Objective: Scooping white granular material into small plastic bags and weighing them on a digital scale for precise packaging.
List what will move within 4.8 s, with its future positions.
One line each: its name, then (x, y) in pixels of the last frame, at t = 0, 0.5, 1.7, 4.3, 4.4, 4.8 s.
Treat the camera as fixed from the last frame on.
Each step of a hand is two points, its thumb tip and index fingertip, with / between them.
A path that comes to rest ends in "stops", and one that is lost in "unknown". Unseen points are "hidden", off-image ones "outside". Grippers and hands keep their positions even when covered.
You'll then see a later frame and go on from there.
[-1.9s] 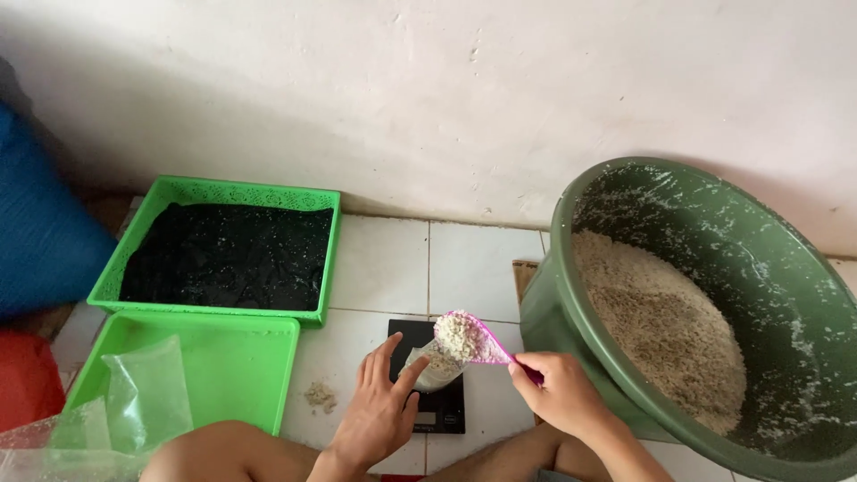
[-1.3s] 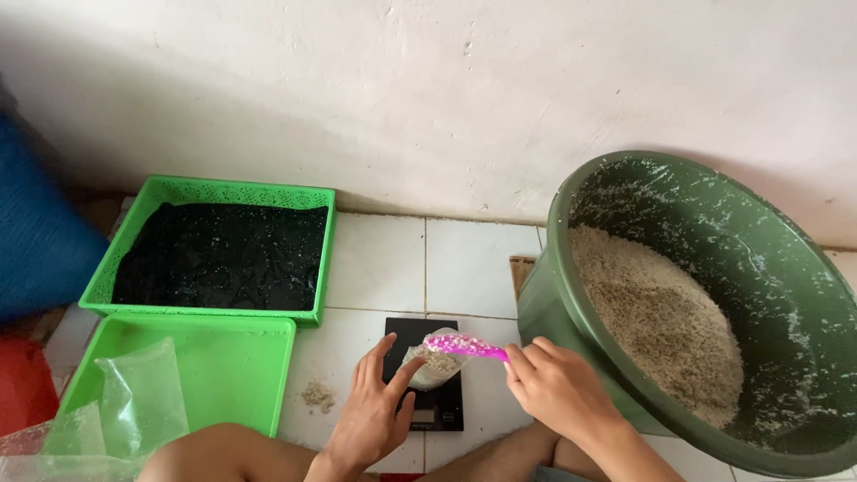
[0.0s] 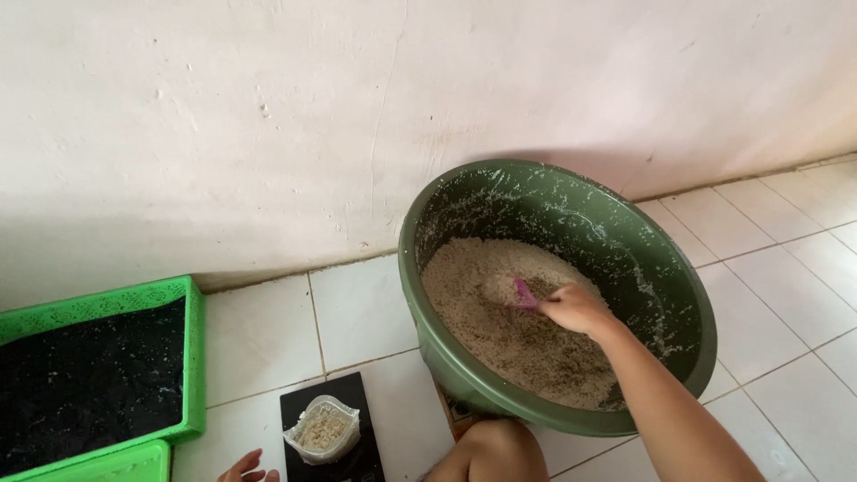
pink plastic scoop: (524, 295) (523, 283) (347, 407) (525, 293) (525, 286) (462, 327)
left hand: (276, 468)/(256, 451) (300, 471)/(291, 456) outside/(288, 446) unknown
right hand: (546, 307)/(548, 319) (551, 312)/(553, 317) (368, 416)/(361, 400) (548, 313)/(557, 323) (557, 311)/(562, 322) (500, 361)/(497, 375)

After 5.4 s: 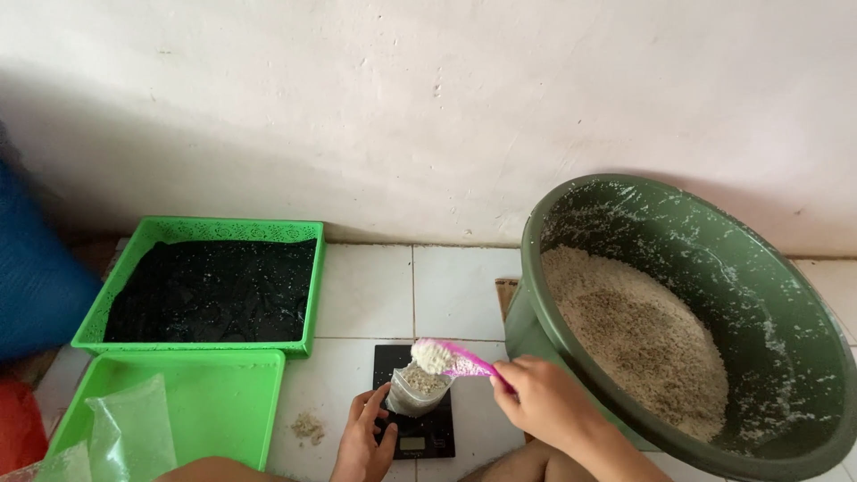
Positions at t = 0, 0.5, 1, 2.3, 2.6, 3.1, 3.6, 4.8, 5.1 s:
pink plastic scoop: (459, 361) (586, 312) (603, 353) stops
small clear plastic bag of white granules: (420, 386) (420, 386) (422, 379) (420, 371) stops
left hand: (392, 431)/(389, 390) (387, 427)/(384, 388) (391, 380)/(394, 377) (386, 376)/(390, 368) (385, 381)/(389, 374) (380, 368)/(383, 360) (381, 367)/(382, 361) (385, 371)/(387, 364) (382, 374)/(386, 365)
right hand: (499, 381)/(493, 379) (621, 370)/(617, 358) (521, 373)/(516, 355) (457, 369)/(457, 366) (455, 374)/(455, 370) (448, 432)/(458, 384) (457, 389)/(454, 360) (445, 369)/(443, 365) (446, 370)/(445, 362)

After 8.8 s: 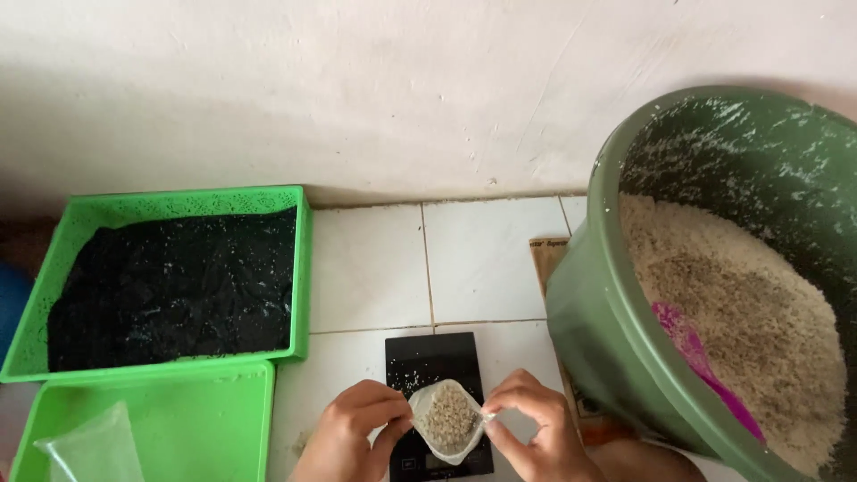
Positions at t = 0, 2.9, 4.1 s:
pink plastic scoop: (698, 360) (782, 312) (476, 411)
left hand: (403, 430)/(409, 419) (376, 419)/(369, 391) outside/(399, 417)
right hand: (488, 426)/(488, 422) (850, 347)/(850, 385) (542, 421)/(530, 415)

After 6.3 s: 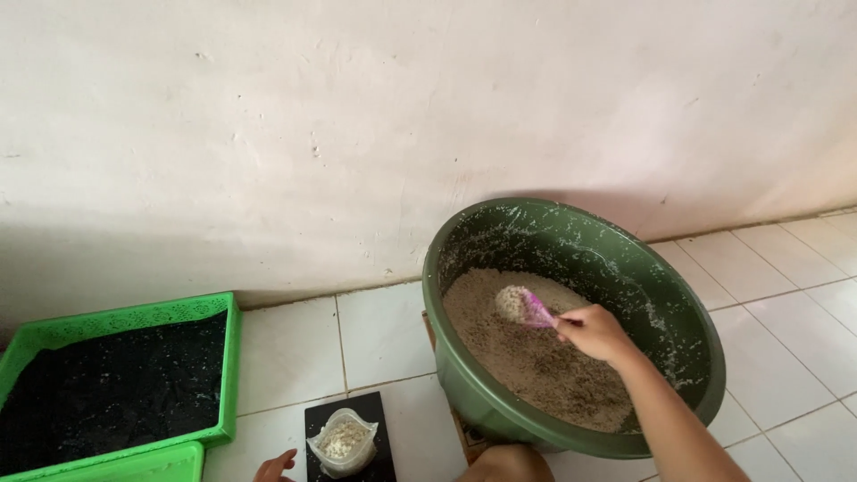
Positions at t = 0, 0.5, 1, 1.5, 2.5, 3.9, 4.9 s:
pink plastic scoop: (530, 309) (450, 329) (368, 402) (346, 426) (526, 357) (406, 378) (507, 294)
left hand: (296, 474)/(299, 450) outside/(312, 443) outside/(310, 446) outside/(311, 445) (296, 461)/(299, 453) outside/(313, 452) (308, 476)/(308, 450)
right hand: (559, 324)/(555, 330) (495, 353)/(485, 354) (400, 420)/(392, 403) (390, 431)/(375, 415) (551, 361)/(554, 364) (448, 399)/(440, 392) (543, 318)/(536, 306)

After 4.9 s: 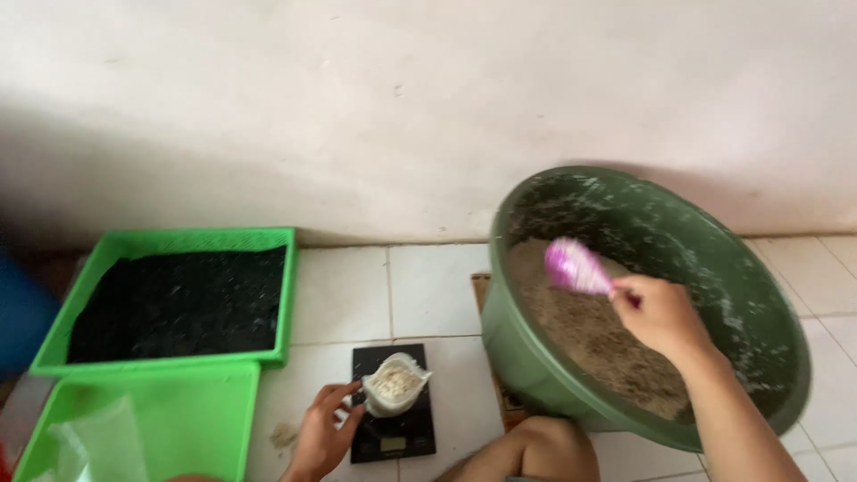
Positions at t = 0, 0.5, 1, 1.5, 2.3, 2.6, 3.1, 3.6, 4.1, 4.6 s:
pink plastic scoop: (584, 272) (569, 309) (575, 312) (569, 300) (608, 282) (552, 288) (426, 346) (538, 289) (565, 334) (565, 334)
left hand: (360, 412)/(361, 388) (348, 407)/(337, 384) (345, 406)/(330, 382) (346, 407)/(330, 382) (357, 406)/(356, 389) (361, 403)/(361, 384) (359, 405)/(360, 384) (357, 397)/(356, 379) (362, 382)/(363, 382) (368, 383)/(375, 375)
right hand: (622, 302)/(613, 289) (597, 323)/(584, 322) (605, 323)/(593, 322) (601, 316)/(596, 318) (644, 314)/(638, 310) (599, 325)/(588, 324) (460, 373)/(450, 351) (572, 333)/(580, 315) (482, 375)/(483, 365) (434, 361)/(433, 365)

